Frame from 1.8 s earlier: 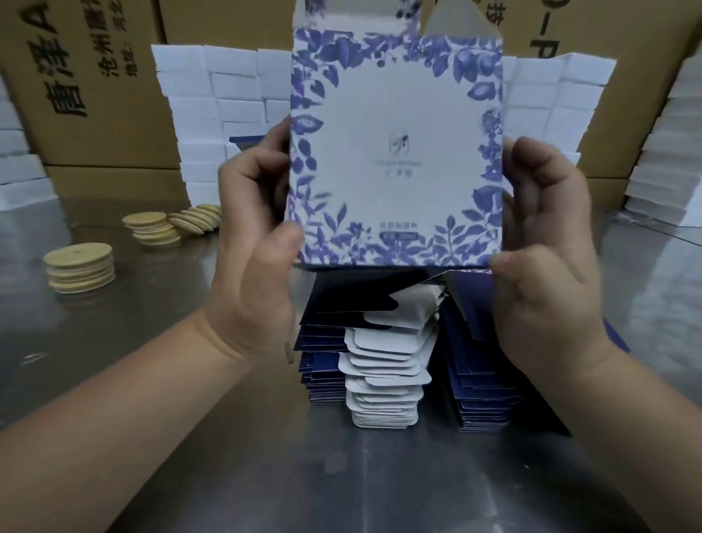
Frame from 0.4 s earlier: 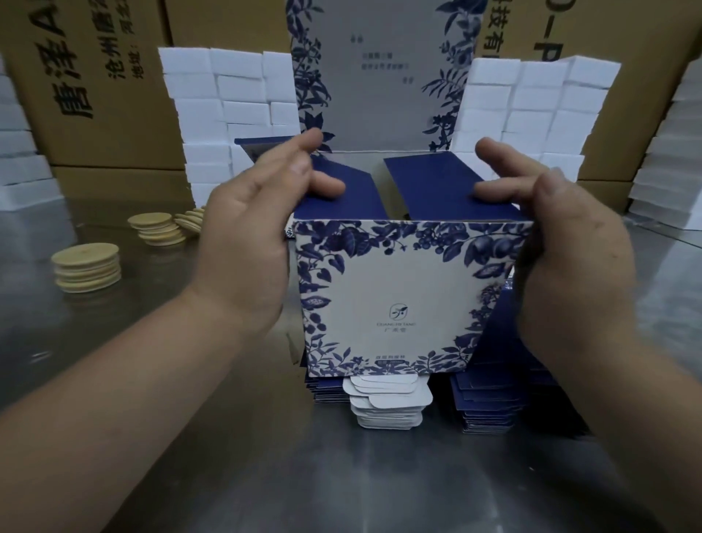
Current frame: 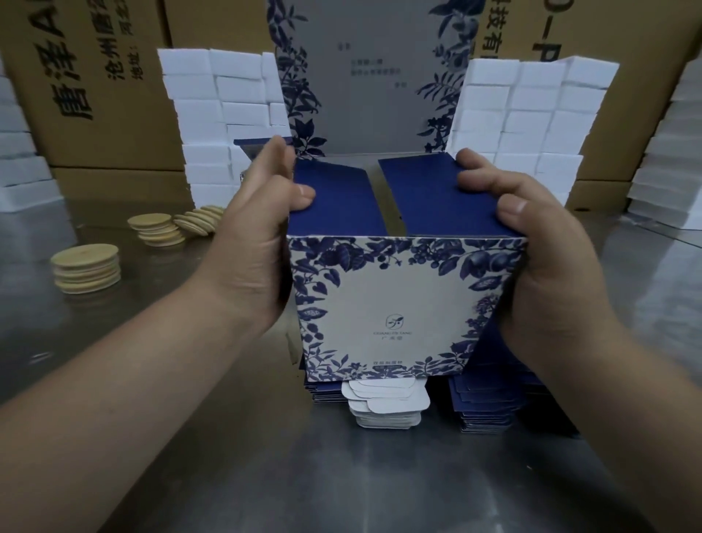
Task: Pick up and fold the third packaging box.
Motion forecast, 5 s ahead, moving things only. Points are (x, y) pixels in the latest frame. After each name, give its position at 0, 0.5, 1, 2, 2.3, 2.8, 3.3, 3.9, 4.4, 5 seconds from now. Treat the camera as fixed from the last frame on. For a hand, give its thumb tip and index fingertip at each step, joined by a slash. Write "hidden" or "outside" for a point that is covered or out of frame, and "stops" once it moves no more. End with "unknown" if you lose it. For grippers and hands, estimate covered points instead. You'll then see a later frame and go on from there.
blue and white floral packaging box: (400, 275) (403, 263) (402, 259) (386, 241) (385, 232) (373, 228) (339, 202) (383, 233) (397, 217) (398, 228)
left hand: (314, 189)/(320, 131) (308, 162)/(337, 153) (291, 162)/(337, 158) (333, 190)/(340, 151) (385, 225)/(351, 141) (439, 268)/(318, 134) (342, 202)/(257, 143) (319, 217)/(317, 165) (302, 198)/(293, 162) (350, 198)/(330, 123)

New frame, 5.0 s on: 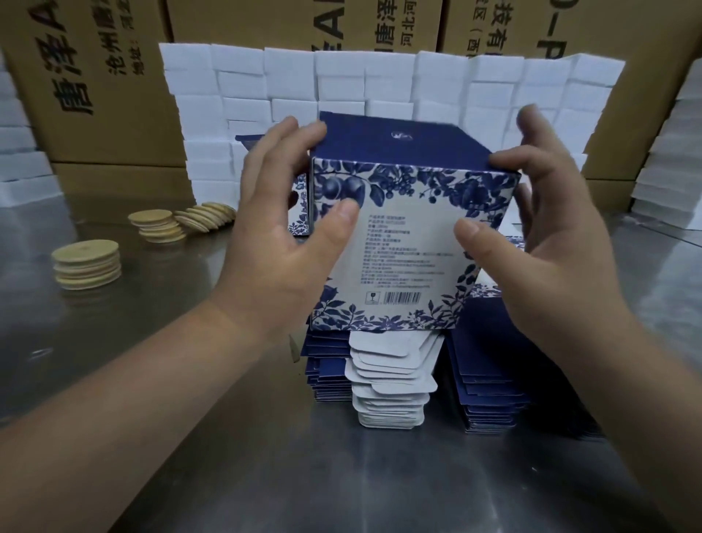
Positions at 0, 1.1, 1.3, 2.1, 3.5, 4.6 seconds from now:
blue and white floral packaging box: (404, 225) (397, 236) (397, 239) (396, 240) (388, 219) (407, 213)
left hand: (356, 194)/(335, 117) (348, 185)/(359, 163) (360, 184)/(366, 161) (380, 186)/(381, 166) (347, 212)/(336, 166) (317, 199)/(293, 155)
right hand: (457, 225)/(480, 161) (460, 219)/(459, 181) (459, 206)/(466, 186) (472, 200)/(458, 176) (438, 228)/(479, 176) (451, 216)/(451, 208)

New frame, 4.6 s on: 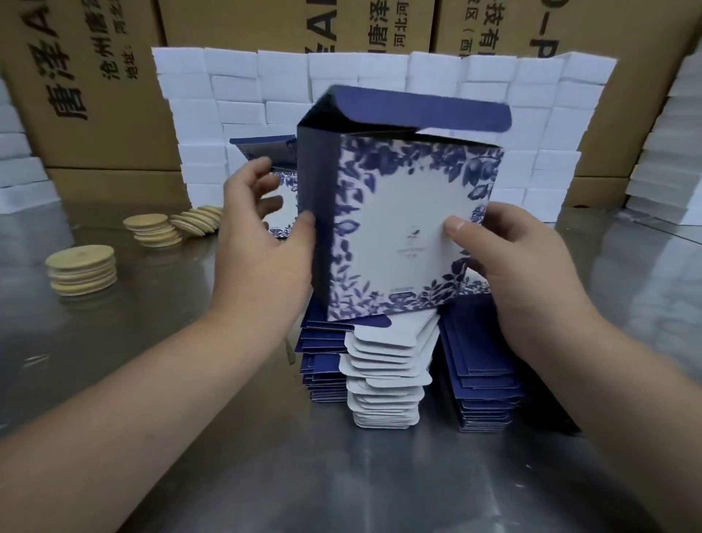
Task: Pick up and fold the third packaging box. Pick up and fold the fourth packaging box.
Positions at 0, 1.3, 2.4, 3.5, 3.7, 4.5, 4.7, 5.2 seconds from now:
blue and white floral packaging box: (397, 214) (291, 194) (267, 54) (264, 124) stops
left hand: (309, 201)/(284, 158) (339, 221)/(217, 137) (309, 65)/(235, 20) (297, 184)/(284, 166) (301, 180)/(296, 189) (315, 270)/(318, 256) (314, 265)/(332, 255) (304, 260)/(335, 264)
right hand: (443, 216)/(443, 209) (366, 328)/(333, 287) (360, 288)/(334, 321) (374, 286)/(355, 301) (366, 280)/(347, 336) (568, 135)/(539, 143) (587, 235)/(565, 239) (548, 253)/(530, 254)

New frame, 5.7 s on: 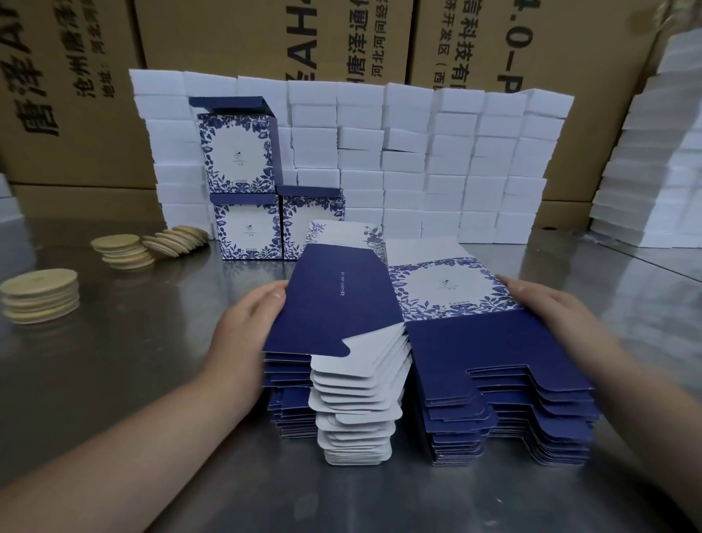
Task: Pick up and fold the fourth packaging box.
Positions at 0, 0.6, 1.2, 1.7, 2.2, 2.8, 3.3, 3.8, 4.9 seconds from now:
blue and white floral packaging box: (399, 295) (391, 297) (390, 296) (402, 284) (403, 282) (394, 281) (396, 275) (415, 253) (377, 252)
left hand: (280, 289)/(302, 281) (256, 272)/(287, 266) (266, 268)/(284, 244) (315, 300)/(307, 258) (328, 335)/(304, 259) (293, 271)/(280, 313) (284, 273)/(290, 281) (329, 296)/(314, 248) (329, 297)/(288, 202)
right hand: (506, 279)/(490, 276) (504, 283)/(484, 281) (514, 289)/(492, 260) (541, 254)/(517, 248) (531, 270)/(509, 255) (518, 274)/(500, 263) (512, 286)/(498, 260) (536, 284)/(527, 204) (437, 299)/(458, 188)

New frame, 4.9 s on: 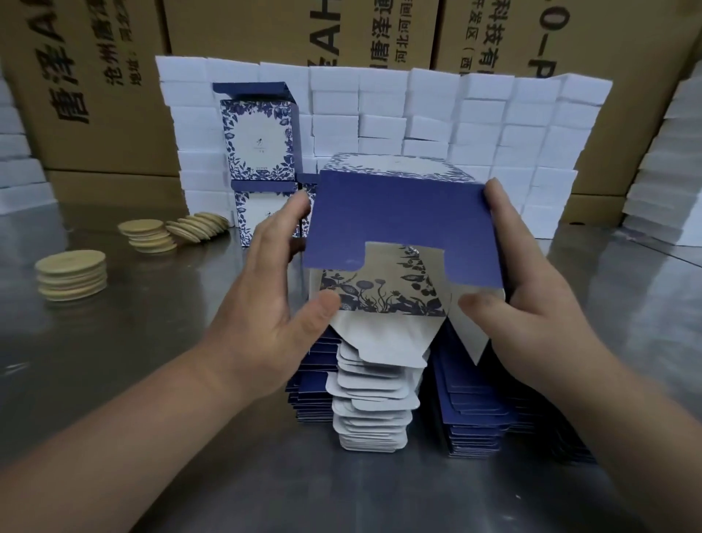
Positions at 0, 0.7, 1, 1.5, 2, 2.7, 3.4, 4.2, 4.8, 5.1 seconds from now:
blue and white floral packaging box: (400, 236) (401, 239) (402, 238) (411, 238) (403, 235) (399, 229) (406, 230) (399, 239) (429, 250) (427, 253)
left hand: (350, 280)/(310, 184) (304, 262)/(326, 214) (319, 260)/(314, 238) (338, 276)/(344, 250) (349, 296)/(367, 226) (352, 293)/(346, 189) (294, 269)/(330, 192) (325, 262)/(317, 212) (349, 290)/(355, 205) (351, 296)/(332, 183)
right hand: (461, 286)/(488, 171) (478, 282)/(476, 189) (458, 268)/(478, 190) (476, 252)/(491, 194) (452, 277)/(510, 169) (423, 307)/(456, 178) (491, 285)/(469, 206) (509, 243)/(524, 184) (475, 271)/(500, 183) (459, 274)/(490, 195)

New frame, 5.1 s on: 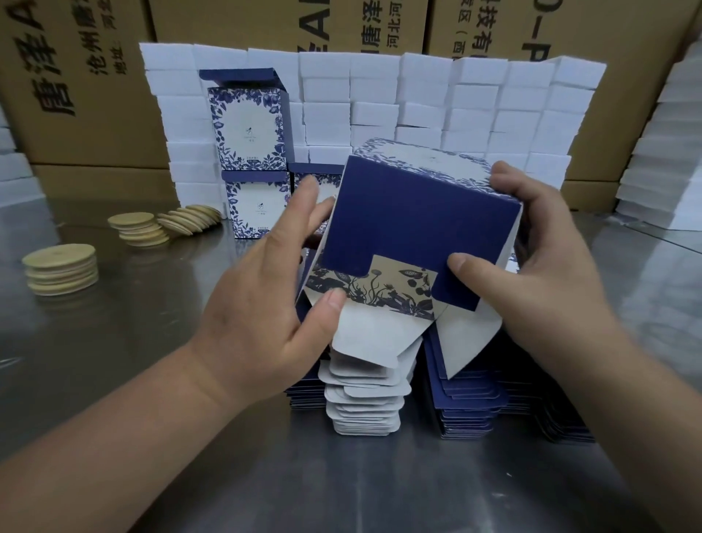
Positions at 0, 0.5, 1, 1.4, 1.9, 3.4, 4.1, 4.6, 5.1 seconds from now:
blue and white floral packaging box: (417, 236) (415, 238) (419, 234) (422, 229) (418, 227) (407, 230) (395, 235) (407, 237) (417, 232)
left hand: (341, 281)/(318, 167) (289, 242)/(327, 205) (305, 246)/(335, 201) (333, 257)/(324, 196) (343, 283)/(332, 288) (365, 298)/(374, 238) (375, 358)/(373, 216) (362, 298)/(369, 214) (337, 325)/(379, 258)
right hand: (450, 257)/(479, 176) (451, 246)/(489, 173) (457, 236)/(493, 189) (461, 236)/(485, 177) (476, 233)/(538, 231) (507, 247)/(462, 205) (464, 261)/(460, 170) (426, 276)/(454, 173) (449, 259)/(459, 215)

